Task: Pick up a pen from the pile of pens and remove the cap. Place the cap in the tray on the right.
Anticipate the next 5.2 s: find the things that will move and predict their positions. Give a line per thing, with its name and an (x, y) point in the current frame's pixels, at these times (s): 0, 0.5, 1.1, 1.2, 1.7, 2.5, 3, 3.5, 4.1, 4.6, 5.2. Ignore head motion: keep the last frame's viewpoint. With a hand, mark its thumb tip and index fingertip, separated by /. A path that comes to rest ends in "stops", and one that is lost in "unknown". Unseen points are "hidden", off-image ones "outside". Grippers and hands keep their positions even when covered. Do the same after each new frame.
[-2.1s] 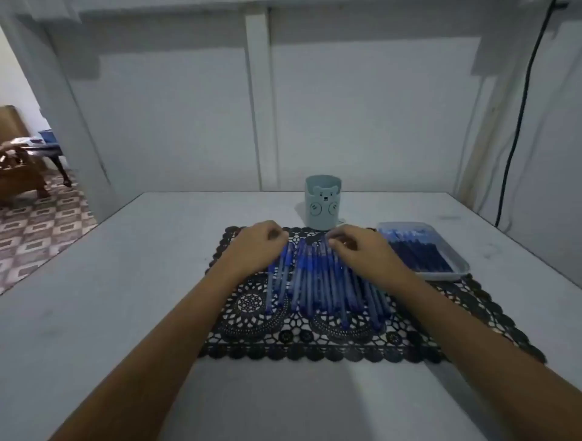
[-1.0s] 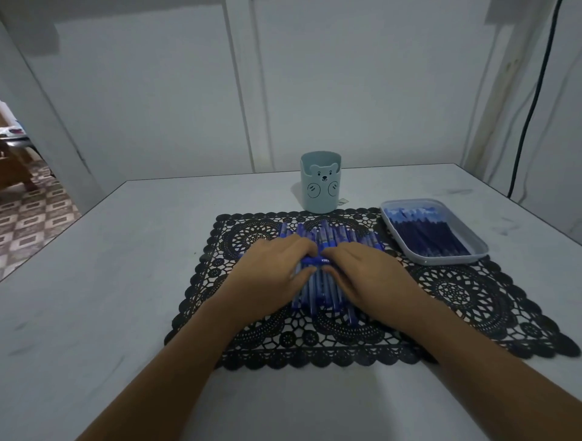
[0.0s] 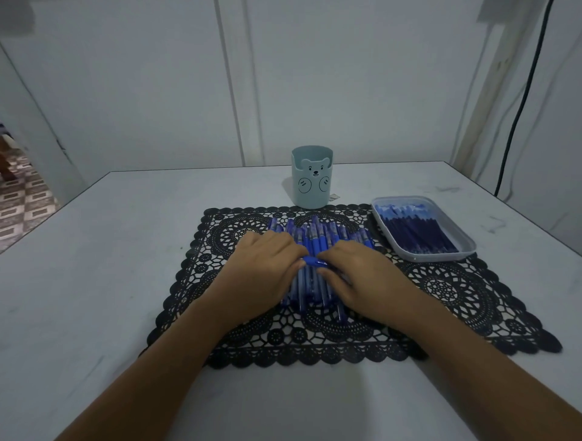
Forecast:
blue gel pen: (305, 261) (306, 260) (285, 237) (280, 238) (283, 248) (304, 256) (300, 257) (287, 260) (284, 259) (282, 266) (275, 268)
clear blue pen cap: (322, 264) (328, 264) (341, 239) (340, 244) (337, 271) (331, 321) stops
silver pen tip cone: hidden hidden (315, 237) (312, 234) (311, 240) (342, 246) (337, 249) (332, 252) (327, 250) (324, 257) (328, 281)
left hand: (301, 256)/(301, 257) (305, 253)/(309, 250) (275, 237)/(277, 236) (281, 242)/(280, 236) (287, 249)/(290, 237) (316, 253)/(324, 247) (306, 256)/(313, 244) (299, 253)/(306, 249) (306, 257)/(322, 234) (306, 261)/(309, 259) (297, 260)/(300, 260)
right hand: (312, 265)/(310, 260) (311, 262)/(312, 269) (339, 237)/(324, 246) (327, 253)/(308, 246) (302, 325)/(308, 302) (323, 248)/(326, 263) (322, 247)/(326, 258) (325, 256)/(325, 254) (324, 253)/(323, 254) (320, 257)/(320, 259) (330, 304)/(316, 299)

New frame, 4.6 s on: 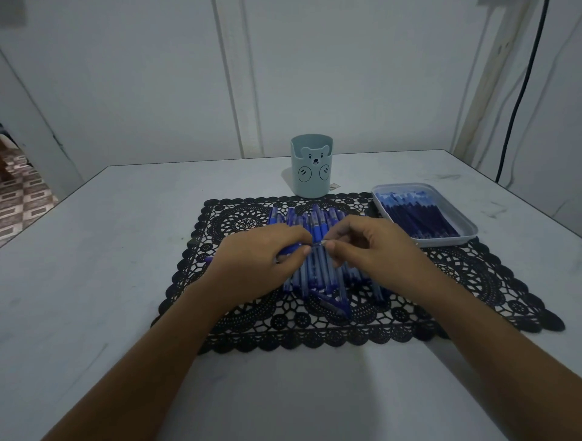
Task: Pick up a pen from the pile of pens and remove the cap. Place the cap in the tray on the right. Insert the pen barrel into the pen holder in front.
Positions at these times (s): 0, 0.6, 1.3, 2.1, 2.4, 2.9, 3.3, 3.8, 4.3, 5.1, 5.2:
blue gel pen: (284, 251) (277, 254) (271, 237) (278, 242) (278, 242) (274, 235) stops
silver pen tip cone: (326, 242) (330, 266) (335, 293) stops
empty clear pen refill: hidden (308, 246) (353, 207) (380, 214) stops
blue ink refill: hidden hidden hidden hidden (406, 207) (346, 207) (336, 221) (333, 221) (334, 234) (335, 218) (336, 220)
left hand: (307, 246)/(311, 245) (298, 246)/(302, 247) (284, 234)/(293, 223) (291, 240)/(299, 221) (289, 240)/(298, 223) (288, 233)/(299, 215) (288, 235)/(302, 216) (284, 227)/(301, 213) stops
right hand: (322, 242)/(321, 243) (332, 289)/(318, 285) (393, 185)/(390, 193) (419, 212)/(430, 216) (418, 217)/(425, 226) (372, 209)/(368, 208) (360, 219)/(357, 217) (360, 223)/(356, 221) (360, 226)/(356, 226) (362, 217)/(358, 215) (362, 218)/(357, 217)

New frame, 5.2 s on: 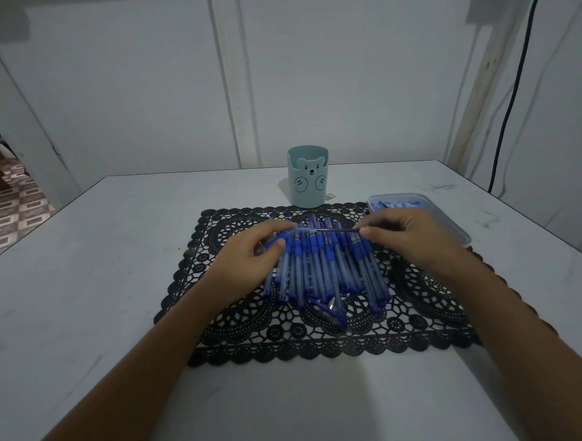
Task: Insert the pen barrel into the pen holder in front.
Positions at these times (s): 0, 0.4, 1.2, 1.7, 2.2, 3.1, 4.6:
blue gel pen: (269, 243) (275, 262) (280, 258) (275, 256) (277, 257) (291, 264) (278, 250)
clear blue pen cap: (330, 316) (330, 316) (330, 316) (330, 316) (330, 316) (330, 316) (318, 315)
silver pen tip cone: (331, 304) (331, 304) (331, 304) (330, 299) (325, 253) (319, 255) (307, 238)
blue ink refill: (331, 230) (326, 247) (314, 248) (307, 245) (309, 246) hidden hidden
left hand: (284, 236)/(300, 222) (293, 255)/(311, 240) (304, 255)/(309, 247) (296, 250)/(302, 244) (297, 251)/(303, 244) (312, 260)/(318, 253) (293, 245)/(297, 236)
right hand: (357, 229)/(352, 228) (351, 240)/(346, 238) (322, 253)/(314, 233) (324, 303)/(311, 298) (326, 253)/(323, 253) (318, 245)/(322, 260) (297, 325)/(321, 305)

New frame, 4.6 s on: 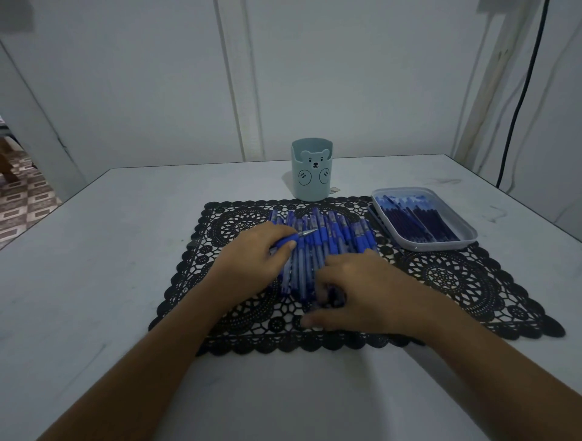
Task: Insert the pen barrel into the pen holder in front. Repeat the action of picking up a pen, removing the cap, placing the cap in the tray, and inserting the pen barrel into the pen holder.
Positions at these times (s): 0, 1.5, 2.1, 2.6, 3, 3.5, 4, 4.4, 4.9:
blue gel pen: (280, 243) (305, 247) (309, 91) (324, 145) stops
blue gel pen: (274, 217) (274, 217) (274, 217) (274, 217) (267, 235) (263, 224) (304, 249) (306, 260) (298, 256)
clear blue pen cap: (320, 307) (333, 236) (304, 54) (327, 139) stops
left hand: (296, 238)/(300, 228) (316, 247)/(313, 270) (308, 75)/(304, 69) (292, 155)/(292, 151) (269, 230)/(274, 228) (258, 231)/(256, 222) (308, 259)/(311, 250) (309, 264)/(308, 265) (298, 258)/(295, 258)
right hand: (298, 317)/(324, 298) (318, 239)/(313, 241) (333, 238)/(331, 216) (333, 239)/(331, 215) (333, 240)/(331, 216) (335, 235)/(332, 207) (327, 269)/(318, 255) (311, 272)/(317, 271) (308, 262)/(307, 256)

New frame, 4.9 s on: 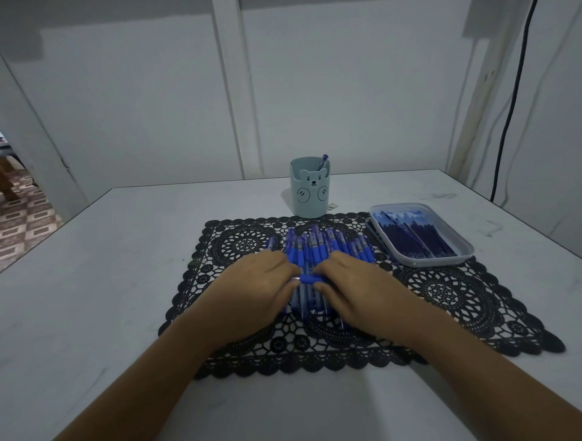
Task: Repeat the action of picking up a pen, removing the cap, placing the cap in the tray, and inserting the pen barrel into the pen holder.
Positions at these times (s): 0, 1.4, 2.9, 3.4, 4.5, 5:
blue gel pen: (298, 279) (272, 263) (283, 285) (278, 291) (286, 290) (272, 270)
silver pen tip cone: hidden (310, 247) (325, 269) (325, 269) hidden (332, 319)
empty clear pen refill: hidden hidden hidden hidden (319, 275) (387, 211)
left hand: (299, 277)/(295, 276) (274, 259)/(274, 258) (291, 270)/(297, 274) (287, 271)/(292, 282) (285, 275)/(290, 282) (268, 262)/(270, 270)
right hand: (309, 281)/(307, 274) (299, 309)/(309, 299) (320, 265)/(322, 268) (321, 250)/(322, 280) (316, 264)/(318, 278) (420, 206)/(416, 211)

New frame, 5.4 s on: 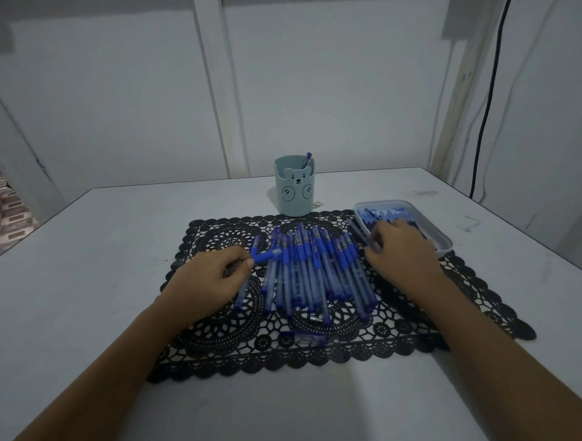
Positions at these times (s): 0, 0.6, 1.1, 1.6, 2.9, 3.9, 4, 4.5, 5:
blue gel pen: (247, 260) (251, 262) (249, 261) (242, 257) (267, 275) (254, 264) (255, 264) (261, 265) (274, 273)
silver pen tip cone: (316, 312) (316, 312) (316, 312) (316, 312) (316, 312) (308, 320) (309, 308) (316, 249) (312, 264)
blue ink refill: hidden (385, 224) (357, 194) (316, 241) (301, 268) (292, 253) (292, 253) (300, 255) hidden
left hand: (250, 261)/(254, 269) (253, 262)/(256, 270) (250, 260)/(254, 267) (248, 255)/(253, 263) (273, 275)/(279, 279) (258, 263)/(262, 270) (258, 263)/(263, 271) (266, 266)/(274, 272) (279, 273)/(285, 275)
right hand: (365, 240)/(373, 235) (402, 234)/(408, 238) (383, 207)/(381, 210) (349, 234)/(344, 235) (299, 262)/(303, 267) (298, 323)/(296, 314) (294, 312)/(295, 309) (316, 244)/(309, 238) (308, 240)/(316, 277)

